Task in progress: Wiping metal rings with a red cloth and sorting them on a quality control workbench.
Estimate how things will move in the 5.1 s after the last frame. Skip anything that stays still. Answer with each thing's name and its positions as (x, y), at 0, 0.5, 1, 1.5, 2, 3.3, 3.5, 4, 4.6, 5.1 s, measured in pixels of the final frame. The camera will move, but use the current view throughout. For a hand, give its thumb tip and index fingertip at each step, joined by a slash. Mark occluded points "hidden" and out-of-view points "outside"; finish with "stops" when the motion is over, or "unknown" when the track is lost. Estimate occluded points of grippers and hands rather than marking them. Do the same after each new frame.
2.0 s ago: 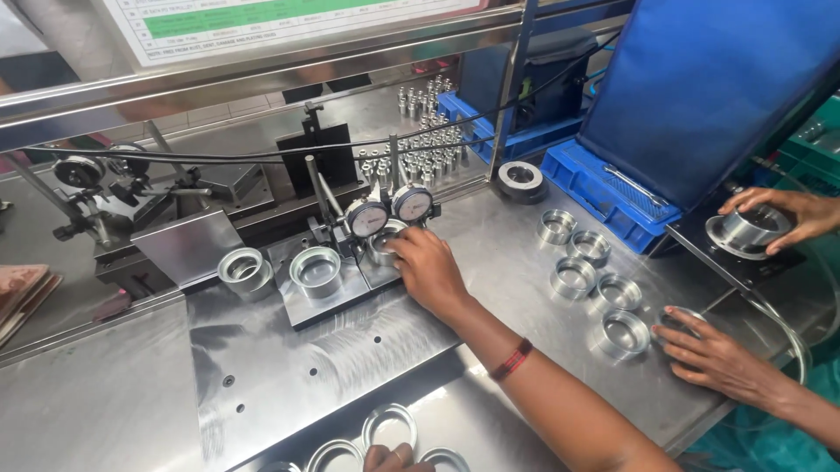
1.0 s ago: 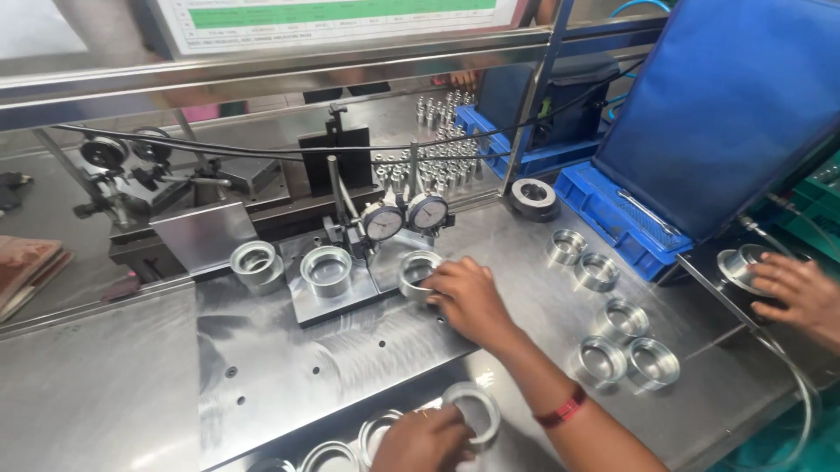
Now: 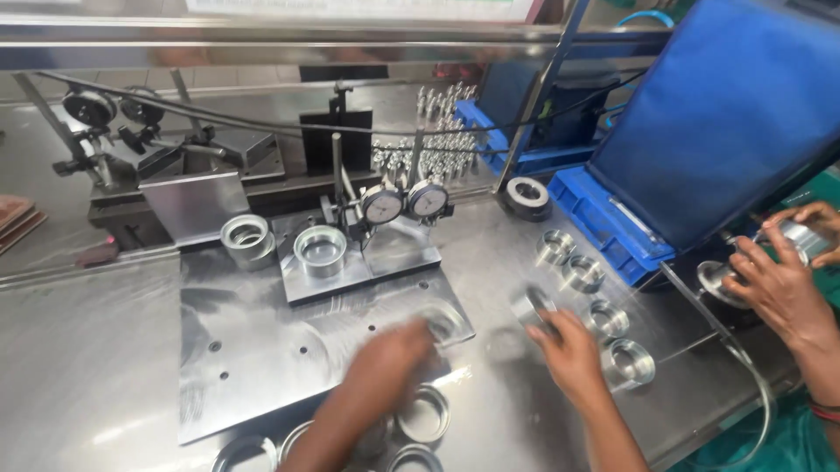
shiny metal ring: (441, 324) outside outside outside outside outside outside hidden hidden hidden
shiny metal ring: (532, 305) (396, 239) (395, 229) (398, 249) (484, 438) (413, 460) stops
shiny metal ring: (629, 363) (629, 363) (597, 352) (575, 364) (396, 265) (440, 410) stops
shiny metal ring: (604, 319) (604, 319) (604, 319) (604, 319) (604, 319) (604, 319) (585, 348) (478, 311) (385, 238) (402, 236)
shiny metal ring: hidden (610, 328) (610, 328) (610, 328) (610, 328) (610, 328) (610, 328) (610, 328) (610, 328) (584, 326)
left hand: (422, 370)/(428, 360) outside (394, 283)/(403, 246) (406, 281)/(405, 256) outside/(477, 457) outside/(468, 451) outside/(450, 464) outside outside/(375, 463) (398, 364)/(407, 317)
right hand: (525, 332)/(533, 315) (396, 264)/(390, 249) (570, 355)/(587, 329) (569, 381)/(578, 366) (408, 288)/(405, 276) (556, 358)/(564, 331) (563, 369)/(576, 339) (483, 334)/(488, 316) (396, 261)/(385, 245) (567, 360)/(582, 329)

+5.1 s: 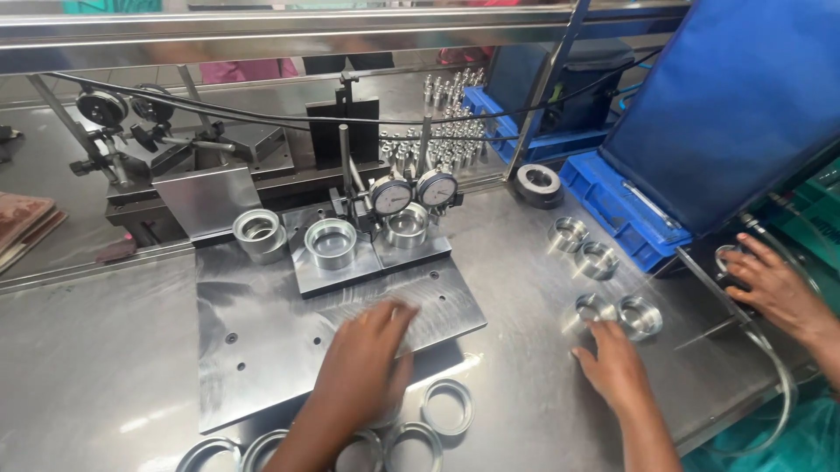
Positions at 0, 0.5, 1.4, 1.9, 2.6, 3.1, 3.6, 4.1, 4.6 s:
shiny metal ring: (406, 226) (417, 290) hidden hidden hidden hidden hidden hidden hidden
shiny metal ring: (593, 315) (518, 278) (411, 220) (437, 280) (477, 428) (462, 416) stops
shiny metal ring: (638, 316) (638, 316) (587, 289) (564, 292) (403, 225) (411, 226) (473, 362) (491, 456) (478, 466)
shiny metal ring: hidden hidden (629, 310) (629, 310) (629, 310) (626, 316) (512, 276) (404, 224) (397, 226)
shiny metal ring: hidden hidden hidden hidden hidden hidden (658, 331) (658, 331) (597, 304)
left hand: (404, 355)/(412, 307) (412, 328)/(413, 316) (442, 377)/(442, 353) (429, 321)/(438, 303) (462, 441)/(454, 434) (456, 314)/(447, 276) (450, 398)/(459, 389) outside (405, 278)/(405, 240)
right hand: (576, 348)/(591, 317) (514, 306)/(517, 290) (564, 311)/(579, 275) (554, 312)/(562, 297) (413, 249)/(402, 232) (603, 338)/(621, 310) (512, 306)/(514, 288) (410, 247)/(401, 233) (591, 329)/(603, 303)

